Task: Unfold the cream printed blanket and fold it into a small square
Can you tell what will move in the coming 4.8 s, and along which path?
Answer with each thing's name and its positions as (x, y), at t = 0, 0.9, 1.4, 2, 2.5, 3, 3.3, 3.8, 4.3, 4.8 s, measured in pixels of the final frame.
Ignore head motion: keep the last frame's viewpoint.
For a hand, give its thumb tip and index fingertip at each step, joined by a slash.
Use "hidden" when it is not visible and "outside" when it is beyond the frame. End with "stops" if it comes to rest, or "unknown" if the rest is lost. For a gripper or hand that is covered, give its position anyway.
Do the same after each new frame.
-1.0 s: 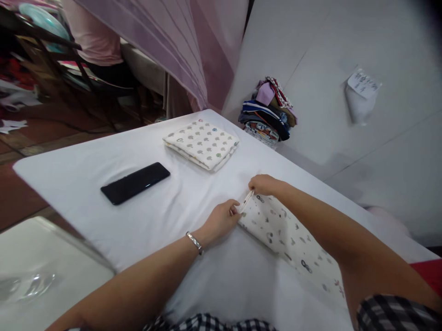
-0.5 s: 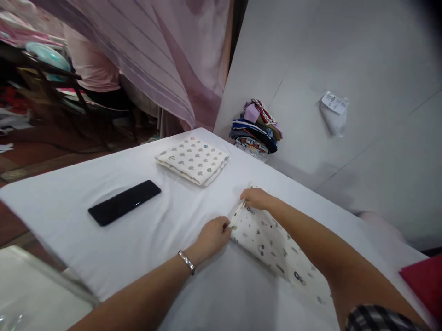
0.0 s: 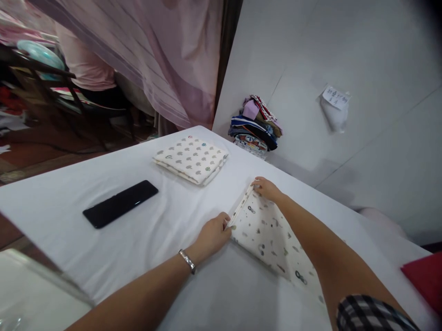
cream printed blanket: (280, 239) (276, 235) (295, 231) (298, 240) (297, 240) (297, 242) (297, 239) (296, 240) (293, 240) (299, 241)
left hand: (227, 229)/(230, 224) (230, 229)/(235, 222) (231, 229)/(235, 222) (234, 226)/(234, 218) (235, 227)/(236, 218) (234, 225)/(235, 216) (234, 225)/(234, 216) (233, 225)/(234, 216) (234, 225)/(234, 217) (240, 225)/(236, 214)
right hand: (256, 190)/(251, 186) (255, 183)/(257, 180) (254, 188)/(256, 182) (241, 229)/(245, 215) (331, 293)/(325, 278) (377, 313)/(372, 306) (370, 316)/(368, 312) (375, 301)/(376, 311) (358, 306)/(367, 325) (371, 311)/(377, 322)

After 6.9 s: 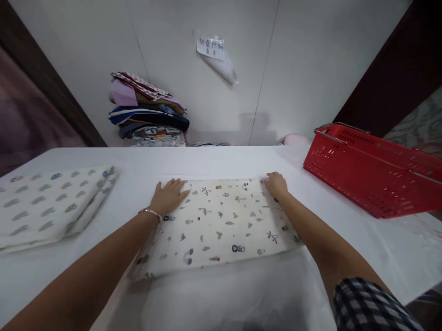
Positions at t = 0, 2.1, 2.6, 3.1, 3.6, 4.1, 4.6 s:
cream printed blanket: (220, 221) (237, 217) (240, 220) (254, 205) (261, 214) (261, 209) (262, 210)
left hand: (187, 192)/(185, 182) (170, 223)/(160, 221) (173, 206)/(176, 213) (291, 204)/(280, 206) (252, 216)/(248, 206) (254, 214)/(245, 205) (252, 224)/(244, 209)
right hand: (262, 180)/(263, 176) (196, 231)/(201, 211) (208, 208)/(206, 196) (293, 196)/(266, 193) (277, 204)/(269, 198) (281, 205)/(282, 193) (279, 201)/(284, 191)

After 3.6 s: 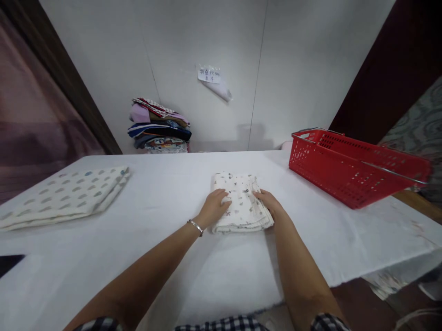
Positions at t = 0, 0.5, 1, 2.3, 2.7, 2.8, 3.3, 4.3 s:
cream printed blanket: (240, 201) (242, 199) (244, 201) (243, 200) (242, 198) (241, 200) (227, 208) (217, 212)
left hand: (230, 201)/(229, 195) (232, 200)/(228, 194) (232, 209)/(228, 199) (240, 230)/(240, 216) (231, 234)/(234, 215) (230, 234)/(232, 215) (195, 220)/(204, 207) (210, 245)/(214, 241)
right hand: (252, 192)/(250, 191) (260, 196)/(264, 188) (258, 193)/(266, 186) (254, 180)/(258, 174) (260, 201)/(266, 192) (262, 206)/(270, 197) (238, 231)/(254, 212) (237, 239)/(229, 237)

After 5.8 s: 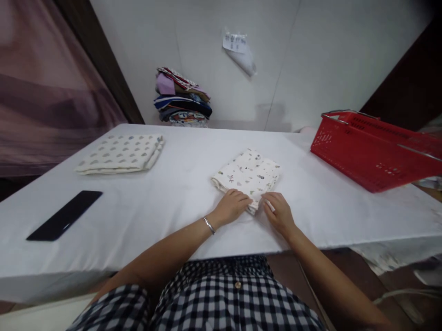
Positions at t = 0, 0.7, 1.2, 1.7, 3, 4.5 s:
left hand: (248, 206)/(253, 203) (214, 184)/(216, 173) (218, 187)/(219, 171) (210, 178)/(214, 175) (207, 174)/(214, 170) (214, 175)/(208, 169)
right hand: (260, 204)/(256, 196) (250, 210)/(244, 200) (256, 201)/(254, 191) (247, 208)/(241, 199) (242, 208)/(233, 198) (265, 167)/(269, 165)

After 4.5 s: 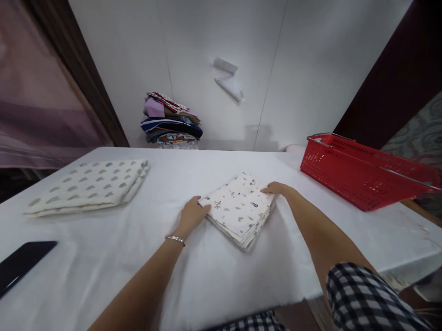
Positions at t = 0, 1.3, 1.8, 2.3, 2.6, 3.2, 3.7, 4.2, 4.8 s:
cream printed blanket: (239, 208) (223, 201) (227, 201) stops
left hand: (208, 206)/(201, 198) (256, 207)/(254, 207) (259, 222)/(262, 212) (192, 227)/(193, 217) (186, 223)/(186, 218) (188, 225)/(189, 234) (189, 225)/(191, 230) (189, 227)/(192, 228) (193, 230)/(191, 230)
right hand: (261, 191)/(265, 188) (264, 212)/(263, 202) (263, 206)/(263, 200) (262, 210)/(262, 201) (266, 210)/(264, 204) (196, 221)/(195, 222) (194, 223)/(193, 224) (198, 219)/(196, 222) (196, 225)/(194, 225)

